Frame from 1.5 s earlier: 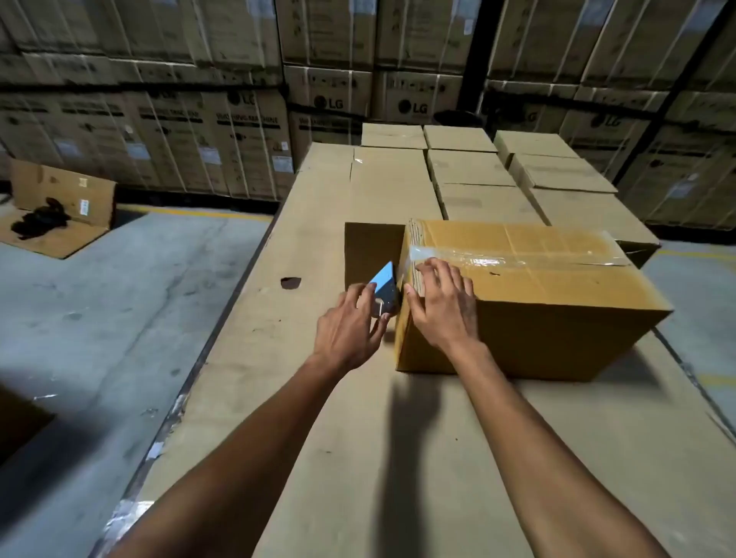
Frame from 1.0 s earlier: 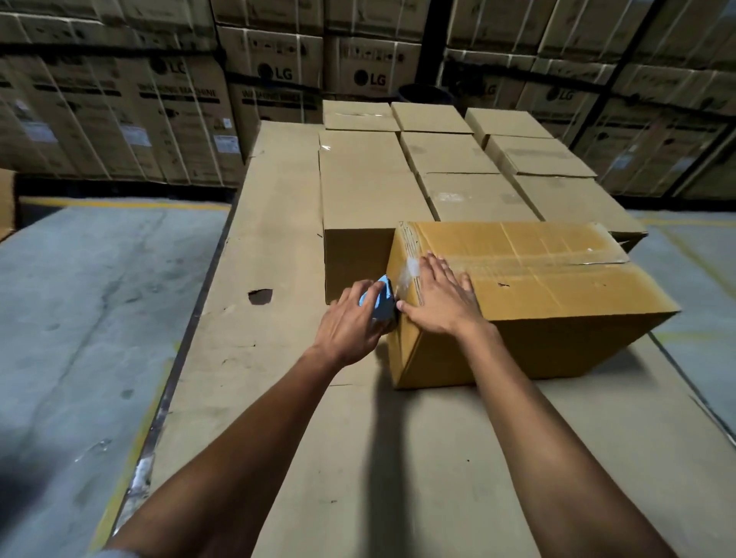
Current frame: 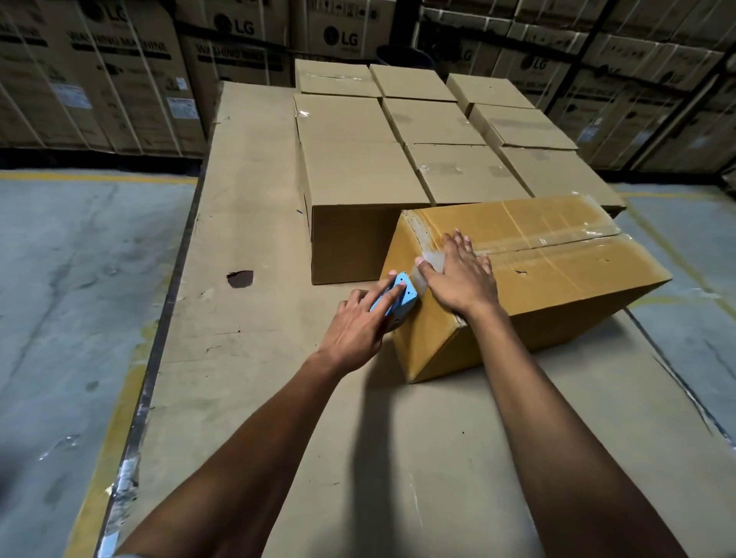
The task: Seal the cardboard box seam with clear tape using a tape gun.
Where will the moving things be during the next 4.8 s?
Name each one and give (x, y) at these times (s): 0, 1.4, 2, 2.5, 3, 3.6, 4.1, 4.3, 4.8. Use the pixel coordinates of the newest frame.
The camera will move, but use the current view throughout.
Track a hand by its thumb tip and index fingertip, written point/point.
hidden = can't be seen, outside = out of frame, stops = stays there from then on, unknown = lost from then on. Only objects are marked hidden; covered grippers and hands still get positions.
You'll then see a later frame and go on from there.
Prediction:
blue tape gun with clear tape roll: (399, 299) (410, 309) (383, 356) (388, 307) (374, 320) (369, 344) (355, 372) (355, 377) (365, 374)
left hand: (384, 319)/(398, 281) (396, 316)/(409, 282) (380, 345)/(394, 327) (381, 324)/(386, 288) (369, 330)/(374, 291) (357, 325)/(360, 313) (334, 348)/(339, 343) (331, 354)/(337, 342) (383, 405)/(358, 371)
right hand: (419, 257)/(448, 231) (414, 277)/(448, 230) (415, 282)/(449, 226) (416, 261)/(449, 229) (421, 257)/(449, 232) (407, 286)/(446, 232) stops

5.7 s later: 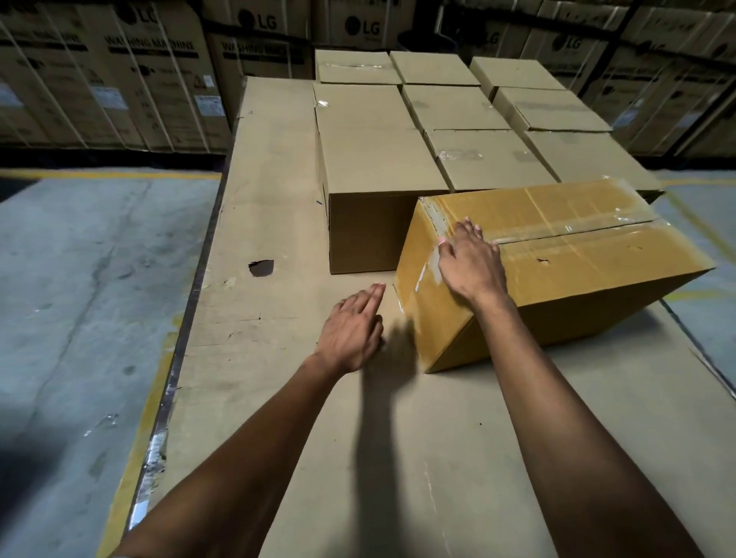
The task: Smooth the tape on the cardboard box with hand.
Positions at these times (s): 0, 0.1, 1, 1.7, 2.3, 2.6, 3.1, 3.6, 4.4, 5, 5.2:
left hand: (380, 317)/(380, 283) (409, 297)/(406, 264) (446, 247)/(434, 264) (444, 251)/(431, 270) (435, 268)/(427, 272) (439, 258)/(430, 271) (438, 235)/(429, 256) (434, 234)/(432, 253) (422, 260)/(425, 268) (429, 250)/(429, 261) (437, 247)/(431, 263)
right hand: (443, 236)/(460, 217) (456, 239)/(460, 222) (455, 237)/(487, 223) (461, 242)/(491, 223) (468, 247)/(483, 217) (450, 240)/(495, 220) (452, 229)/(504, 218) (448, 230)/(499, 218) (469, 238)/(485, 215) (458, 234)/(489, 216) (459, 238)/(485, 218)

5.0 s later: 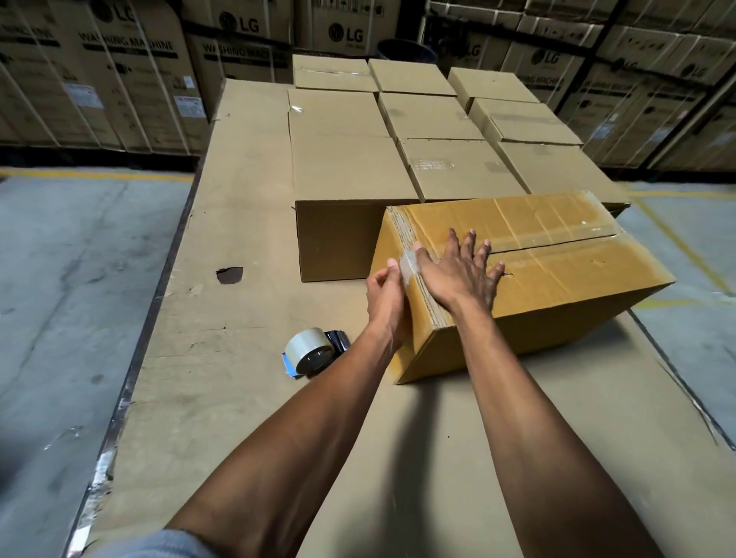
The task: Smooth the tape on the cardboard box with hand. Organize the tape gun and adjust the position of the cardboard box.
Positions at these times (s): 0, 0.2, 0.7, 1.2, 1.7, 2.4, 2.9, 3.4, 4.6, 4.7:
left hand: (396, 260)/(397, 271) (403, 258)/(399, 273) (404, 262)/(398, 277) (404, 265)/(397, 276) (405, 263)/(399, 280) (402, 249)/(398, 272) (401, 250)/(398, 274) (406, 264)/(398, 277) (313, 359)/(299, 325) (316, 366)/(302, 326)
right hand: (423, 245)/(456, 226) (424, 249)/(452, 229) (422, 257)/(450, 233) (419, 257)/(455, 234) (418, 257)/(462, 234) (414, 242)/(462, 227) (424, 245)/(461, 228) (426, 256)/(467, 230) (346, 344)/(339, 313) (348, 352)/(342, 317)

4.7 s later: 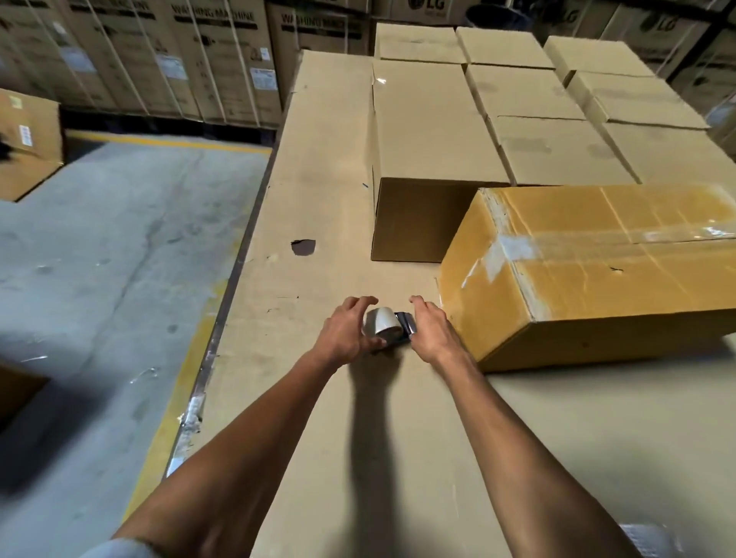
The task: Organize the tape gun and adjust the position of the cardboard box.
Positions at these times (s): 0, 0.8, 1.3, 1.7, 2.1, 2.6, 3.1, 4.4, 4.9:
blue tape gun with clear tape roll: (389, 328) (390, 330) (402, 328) (403, 323) (395, 298) (395, 288) (401, 286) (406, 275) (391, 290)
left hand: (386, 345)/(374, 303) (384, 343)/(377, 304) (403, 335)/(390, 305) (398, 326)/(391, 298) (397, 311)/(385, 274) (409, 305)/(386, 264) (417, 300)/(393, 255) (421, 291)/(396, 247) (404, 306)/(387, 260)
right hand: (418, 336)/(414, 299) (419, 336)/(420, 311) (413, 328)/(420, 319) (417, 323)/(408, 323) (415, 289)/(409, 286) (421, 271)/(411, 275) (424, 266)/(422, 267) (456, 254)/(449, 256) (450, 264)/(440, 270)

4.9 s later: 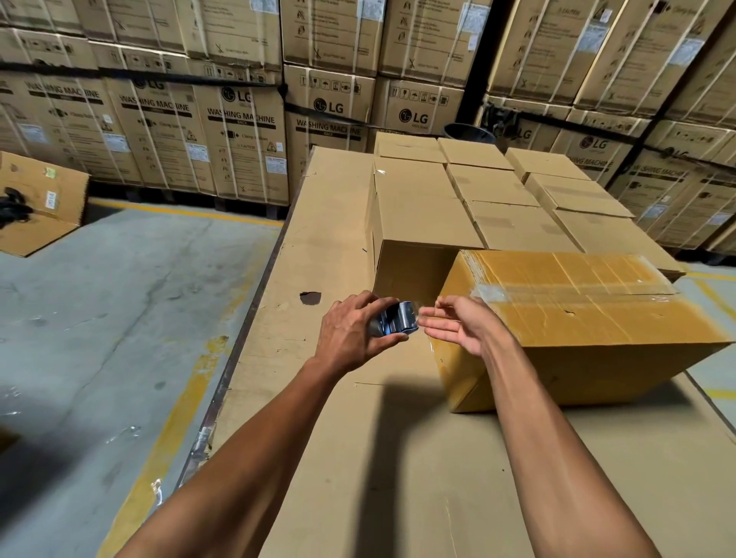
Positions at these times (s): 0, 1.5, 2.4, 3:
blue tape gun with clear tape roll: (393, 320) (329, 344) (352, 352) (352, 352)
yellow-brown taped cardboard box: (572, 326) (572, 326) (559, 322) (537, 315)
left hand: (403, 333)/(389, 298) (380, 356)/(375, 322) (548, 351)/(540, 313) (504, 337)/(506, 307)
right hand: (439, 301)/(432, 306) (403, 350)/(396, 347) (558, 359)/(575, 310) (559, 342)/(577, 304)

